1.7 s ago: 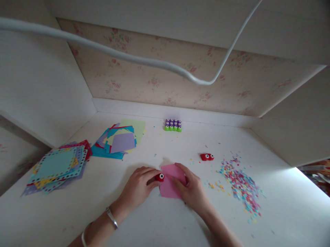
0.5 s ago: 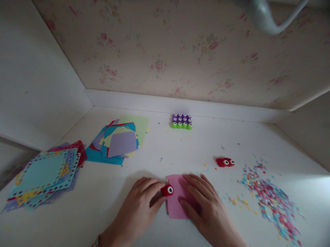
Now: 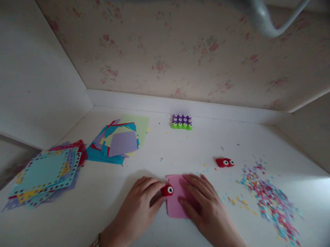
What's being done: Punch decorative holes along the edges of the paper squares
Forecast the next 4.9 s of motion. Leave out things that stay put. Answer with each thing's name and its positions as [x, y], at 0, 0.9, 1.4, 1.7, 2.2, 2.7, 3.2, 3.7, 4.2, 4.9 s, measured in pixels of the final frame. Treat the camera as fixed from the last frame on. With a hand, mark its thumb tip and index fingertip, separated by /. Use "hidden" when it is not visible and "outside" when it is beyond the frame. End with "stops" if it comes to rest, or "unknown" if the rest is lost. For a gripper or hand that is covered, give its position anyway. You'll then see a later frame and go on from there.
pink paper square: [179, 196] [186, 207] [188, 206] [188, 214] [188, 209] [194, 208] stops
red craft punch: [167, 190] [170, 192] [168, 188] [168, 192] [156, 187] [178, 198] [249, 165] [240, 165] [237, 164] [237, 164]
left hand: [165, 197]/[170, 188] [174, 188]/[174, 194] [169, 184]/[167, 190] [172, 186]/[168, 193] [158, 195]/[161, 185] [178, 206]/[175, 189] [174, 215]/[180, 217] [177, 222]/[185, 224] [174, 217]/[184, 210] [174, 216]/[183, 211]
right hand: [183, 199]/[180, 182] [186, 204]/[182, 188] [187, 204]/[183, 188] [186, 206]/[183, 188] [186, 204]/[182, 188] [187, 211]/[179, 198] [255, 168]/[250, 163] [244, 166]/[240, 160] [216, 158]/[211, 152] [191, 132]/[191, 126]

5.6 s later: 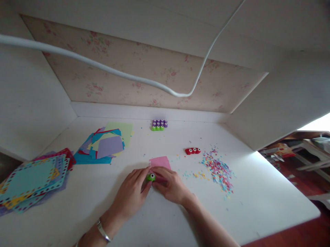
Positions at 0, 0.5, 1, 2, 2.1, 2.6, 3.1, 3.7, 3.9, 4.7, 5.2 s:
pink paper square: [160, 165] [162, 166] [163, 165] [159, 168] [159, 169] [156, 171] [156, 172] [156, 172] [157, 173] [157, 176] [159, 175]
green craft punch: [151, 178] [150, 177] [147, 173] [147, 172] [148, 174] [147, 175] [148, 174] [147, 172] [149, 173] [142, 178] [152, 175]
left hand: [149, 181]/[153, 168] [149, 179]/[151, 173] [145, 177]/[147, 169] [146, 176]/[148, 169] [146, 178]/[149, 171] [145, 181]/[147, 173] [146, 178]/[148, 174] [147, 173]/[148, 170] [149, 171]/[150, 173] [142, 171]/[142, 175] [148, 178]/[151, 164]
right hand: [157, 182]/[152, 170] [170, 165]/[169, 160] [169, 165]/[168, 160] [162, 169]/[164, 161] [162, 172]/[163, 163] [161, 178]/[157, 169] [160, 180]/[156, 170] [160, 180]/[156, 170] [160, 179]/[157, 170] [160, 182]/[158, 171] [162, 177]/[159, 165]

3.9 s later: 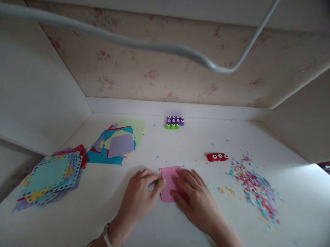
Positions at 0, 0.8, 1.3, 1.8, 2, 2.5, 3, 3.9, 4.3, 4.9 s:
pink paper square: [172, 184] [172, 186] [174, 188] [174, 186] [174, 186] [174, 186] [174, 186] [174, 186] [178, 183] [181, 179]
green craft punch: [162, 185] [153, 185] [165, 185] [182, 177] [224, 150] stops
green craft punch: [177, 126] [177, 126] [177, 126] [177, 126] [177, 126] [177, 126] [177, 126] [161, 177] stops
left hand: [163, 181]/[163, 182] [154, 181]/[154, 184] [161, 189]/[165, 173] [166, 192]/[166, 177] [163, 191]/[166, 180] [160, 187]/[164, 180] [165, 200]/[170, 204] [157, 190]/[161, 172] [159, 185]/[162, 178] [160, 186]/[163, 176]
right hand: [176, 192]/[171, 179] [175, 195]/[173, 182] [179, 193]/[174, 177] [192, 181]/[186, 174] [228, 153]/[223, 148] [230, 150]/[228, 148] [184, 132]/[183, 127] [165, 189]/[159, 174] [181, 185]/[179, 173] [181, 183]/[183, 167]

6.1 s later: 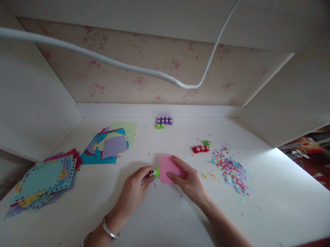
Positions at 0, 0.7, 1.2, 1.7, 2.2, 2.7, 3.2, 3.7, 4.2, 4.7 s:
pink paper square: [172, 169] [171, 170] [171, 171] [169, 174] [166, 175] stops
green craft punch: [156, 173] [155, 173] [156, 173] [156, 179] [157, 174] [156, 171] [155, 171] [159, 177] [156, 183] [147, 178]
left hand: [153, 177]/[155, 170] [154, 177]/[155, 170] [155, 177]/[156, 170] [156, 184]/[159, 176] [154, 180]/[158, 175] [150, 178]/[157, 175] [155, 178]/[157, 171] [157, 175]/[157, 180] [154, 174]/[154, 179] [146, 180]/[151, 173]
right hand: [170, 174]/[172, 158] [169, 174]/[171, 160] [169, 175]/[171, 160] [171, 179]/[167, 167] [169, 182]/[165, 170] [169, 182]/[165, 170] [169, 181]/[165, 170] [168, 182]/[165, 171] [167, 183]/[165, 173] [170, 179]/[166, 169]

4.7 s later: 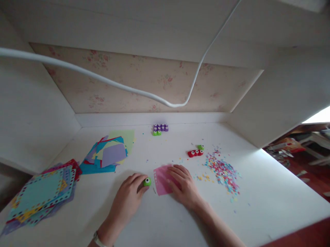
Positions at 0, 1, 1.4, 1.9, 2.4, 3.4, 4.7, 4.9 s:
pink paper square: [164, 180] [166, 180] [166, 180] [166, 180] [166, 180] [171, 173] stops
green craft punch: [147, 183] [202, 146] stops
green craft punch: [159, 133] [159, 133] [159, 133] [159, 133] [157, 144] [154, 180] [156, 184] [155, 183]
left hand: [146, 185]/[150, 178] [154, 188]/[159, 181] [153, 187]/[157, 182] [154, 193]/[159, 196] [148, 184]/[153, 183] [151, 185]/[153, 177] stops
right hand: [168, 182]/[164, 173] [197, 144]/[197, 144] [198, 144]/[199, 144] [160, 136]/[161, 131] [157, 148]/[155, 141] [171, 172]/[172, 161] [167, 175]/[169, 164] [168, 175]/[169, 164]

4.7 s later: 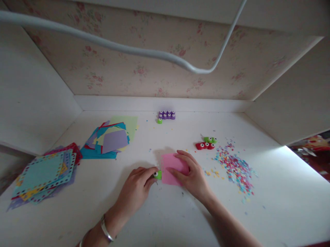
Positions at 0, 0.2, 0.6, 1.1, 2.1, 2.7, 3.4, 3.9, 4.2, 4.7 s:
green craft punch: [158, 175] [158, 175] [159, 174] [159, 175] [158, 168] [159, 167] [164, 178] [148, 176] [168, 175] [208, 134]
left hand: [155, 177]/[159, 171] [154, 177]/[158, 169] [156, 178]/[160, 171] [158, 182]/[160, 173] [158, 178]/[161, 173] [159, 176]/[161, 170] [160, 174]/[161, 181] [146, 179]/[149, 171] [162, 177]/[163, 164] [157, 179]/[161, 171]
right hand: [171, 168]/[174, 156] [172, 168]/[174, 156] [170, 169]/[173, 157] [174, 178]/[169, 166] [172, 180]/[168, 166] [171, 179]/[168, 166] [171, 181]/[168, 168] [171, 180]/[168, 167] [169, 182]/[163, 172] [206, 134]/[205, 134]

